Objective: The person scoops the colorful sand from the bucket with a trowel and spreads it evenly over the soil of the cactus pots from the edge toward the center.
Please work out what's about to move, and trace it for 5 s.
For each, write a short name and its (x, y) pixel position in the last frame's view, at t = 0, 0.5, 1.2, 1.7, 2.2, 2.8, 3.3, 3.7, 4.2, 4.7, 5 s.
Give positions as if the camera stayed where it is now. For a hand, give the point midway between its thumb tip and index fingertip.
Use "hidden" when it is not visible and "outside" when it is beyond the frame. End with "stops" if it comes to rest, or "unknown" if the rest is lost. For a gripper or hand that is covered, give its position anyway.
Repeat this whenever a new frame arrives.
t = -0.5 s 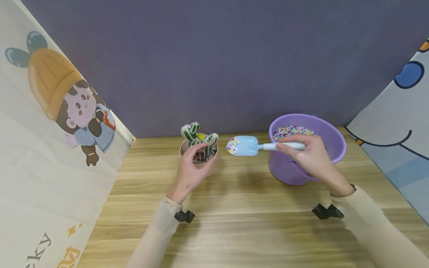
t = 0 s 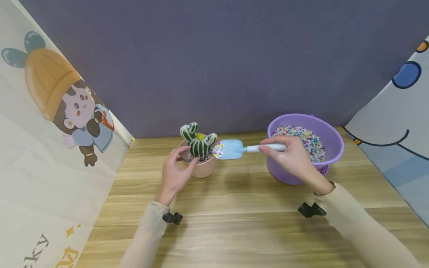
light blue trowel: (240, 149) (231, 152) (227, 152) (227, 150) (226, 151) (225, 152) (225, 151) (227, 151) (230, 150) (233, 150) (237, 146)
left hand: (195, 154) (188, 153) (189, 154) (191, 153) (192, 155) (194, 154) (194, 155) (194, 155) (194, 155) (191, 152) (186, 146)
right hand: (262, 147) (249, 149) (241, 147) (239, 145) (237, 147) (235, 147) (236, 147) (239, 146) (242, 146) (249, 144) (256, 141)

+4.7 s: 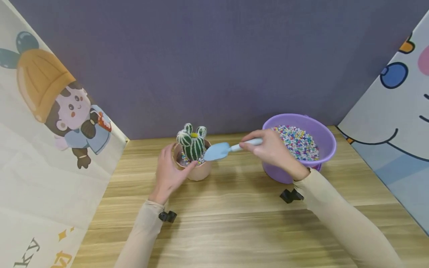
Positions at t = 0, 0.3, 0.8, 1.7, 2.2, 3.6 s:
light blue trowel: (228, 150) (232, 146) (247, 139) (294, 131) (300, 134) hidden
left hand: (186, 153) (181, 146) (186, 140) (250, 149) (265, 148) unknown
right hand: (244, 144) (251, 141) (268, 135) (319, 130) (326, 132) unknown

